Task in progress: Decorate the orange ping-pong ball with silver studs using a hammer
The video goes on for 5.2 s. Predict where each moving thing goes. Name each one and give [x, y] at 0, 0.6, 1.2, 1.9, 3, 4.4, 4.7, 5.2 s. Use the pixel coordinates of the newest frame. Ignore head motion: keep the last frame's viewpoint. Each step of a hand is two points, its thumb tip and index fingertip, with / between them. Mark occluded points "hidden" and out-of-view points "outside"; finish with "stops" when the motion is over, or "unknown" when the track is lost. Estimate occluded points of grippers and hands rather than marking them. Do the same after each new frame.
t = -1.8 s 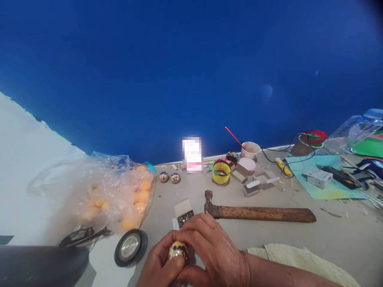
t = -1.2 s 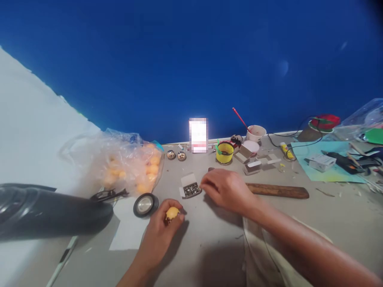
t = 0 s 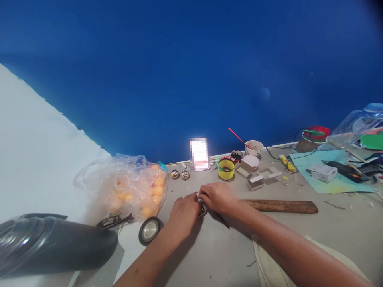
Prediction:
orange ping-pong ball with silver studs: hidden hidden hidden hidden [177, 220] hidden [178, 211] [178, 213]
left hand: [195, 209]/[199, 210] [195, 207]/[195, 211] [245, 253]/[244, 258] [264, 276]/[258, 269] [191, 212]/[185, 218] unknown
right hand: [201, 194]/[202, 198] [202, 190]/[204, 193] [205, 186]/[206, 187] [203, 190]/[204, 193] [189, 217]/[187, 216] [191, 218]/[191, 218] [191, 200]/[195, 200] [190, 206]/[194, 206]

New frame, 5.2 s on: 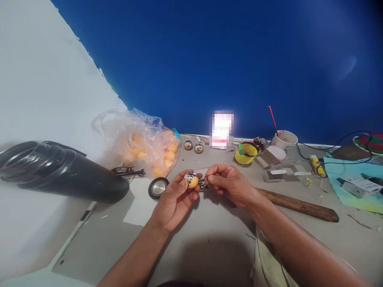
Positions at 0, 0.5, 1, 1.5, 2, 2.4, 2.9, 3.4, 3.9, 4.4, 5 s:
left hand: [189, 180]/[192, 172] [191, 183]/[193, 173] [196, 187]/[189, 175] [197, 187]/[192, 174] [197, 187]/[192, 171] [196, 188]/[193, 177] [195, 188]/[194, 178] [196, 189]/[193, 181] [195, 188]/[194, 181] [198, 189]/[195, 180] [191, 182]/[191, 176]
right hand: [207, 177]/[208, 178] [206, 179]/[207, 179] [206, 178]/[209, 179] [206, 180]/[208, 180] [204, 180]/[207, 181] [200, 187]/[201, 187] [197, 187]/[200, 188] [197, 188]/[200, 189] [196, 189]/[198, 189] [195, 189]/[201, 182] [215, 165]/[217, 170]

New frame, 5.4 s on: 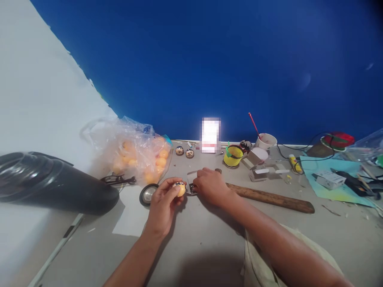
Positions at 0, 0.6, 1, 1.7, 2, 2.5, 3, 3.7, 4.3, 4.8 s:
orange ping-pong ball with silver studs: [179, 189] [184, 190] [183, 191] [185, 184] [184, 187] [186, 187] [186, 187] [182, 186] [183, 190] [186, 189]
claw hammer with wooden handle: [261, 197] [261, 197] [261, 197] [261, 197] [261, 197] [261, 197] [261, 197] [263, 195] [218, 188] [234, 185]
left hand: [181, 185]/[181, 181] [185, 184]/[185, 183] [185, 185]/[185, 184] [189, 188]/[184, 179] [191, 191]/[184, 179] [191, 192]/[187, 180] [190, 192]/[186, 181] [189, 189]/[182, 177] [193, 194]/[188, 180] [194, 196]/[190, 181]
right hand: [196, 185]/[199, 187] [196, 182]/[197, 184] [196, 183]/[196, 184] [193, 181]/[198, 182] [196, 183]/[196, 183] [191, 189]/[192, 188] [193, 186]/[194, 187] [229, 196]/[229, 186] [203, 190]/[190, 185] [210, 181]/[196, 173]

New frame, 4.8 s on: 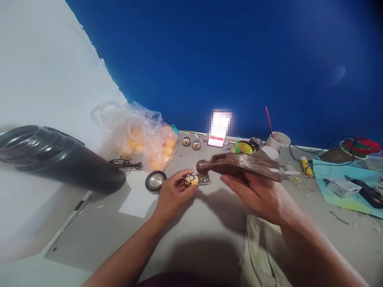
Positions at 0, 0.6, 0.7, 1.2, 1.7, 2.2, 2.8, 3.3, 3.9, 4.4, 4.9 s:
orange ping-pong ball with silver studs: [191, 180] [187, 177] [185, 176] [190, 181] [186, 178] [186, 179] [188, 175] [190, 179] [191, 180] [191, 182] [192, 183]
claw hammer with wooden handle: [251, 179] [247, 174] [252, 180] [270, 192] [264, 196] stops
left hand: [199, 187]/[195, 173] [195, 183]/[190, 171] [193, 181]/[188, 169] [198, 186]/[194, 175] [195, 183]/[190, 172] [193, 182]/[190, 172] [196, 182]/[189, 171] [195, 184]/[191, 172] [195, 185]/[193, 173] [191, 184]/[193, 177] [195, 186]/[194, 179]
right hand: [219, 174]/[205, 165] [226, 176]/[215, 169] [236, 180]/[227, 176] [235, 188]/[231, 183] [203, 178]/[204, 180] [201, 177]/[201, 178] [201, 177]/[198, 179] [197, 179]/[198, 179] [196, 182]/[198, 181] stops

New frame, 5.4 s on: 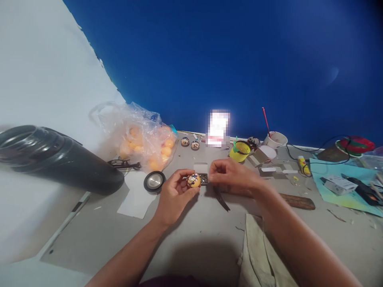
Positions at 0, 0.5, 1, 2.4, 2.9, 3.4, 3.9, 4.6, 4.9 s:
orange ping-pong ball with silver studs: [194, 181] [188, 177] [189, 178] [181, 173] [181, 174] [182, 175] [183, 176] [185, 176] [187, 177]
claw hammer with wooden handle: [264, 196] [265, 196] [239, 170] [272, 194] [264, 196] stops
left hand: [201, 186]/[194, 174] [191, 178]/[189, 171] [198, 185]/[193, 171] [189, 175]/[182, 166] [189, 177]/[182, 167] [191, 177]/[184, 169] [191, 177]/[184, 168] [193, 180]/[187, 168] [194, 182]/[190, 170]
right hand: [207, 180]/[213, 182] [230, 194]/[228, 186] [218, 171]/[206, 168] [234, 188]/[230, 183] [199, 178]/[200, 180] [202, 177]/[201, 178] [200, 176]/[201, 179] [201, 172]/[204, 173] [199, 174]/[199, 176]

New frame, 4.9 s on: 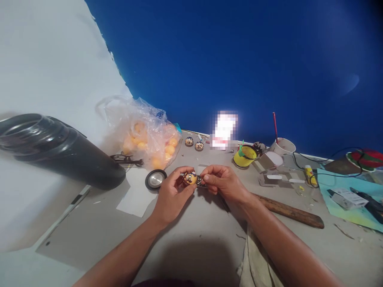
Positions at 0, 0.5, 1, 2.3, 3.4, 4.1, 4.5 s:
claw hammer with wooden handle: [271, 205] [271, 205] [271, 205] [272, 204] [250, 180] [271, 201] [277, 207]
left hand: [197, 184]/[194, 171] [196, 185]/[196, 173] [194, 185]/[196, 174] [193, 180]/[195, 174] [202, 188]/[198, 174] [193, 178]/[195, 169] [186, 172]/[186, 166]
right hand: [203, 177]/[203, 178] [199, 183]/[200, 183] [198, 184]/[199, 184] [236, 197]/[237, 190] [219, 179]/[204, 171] unknown

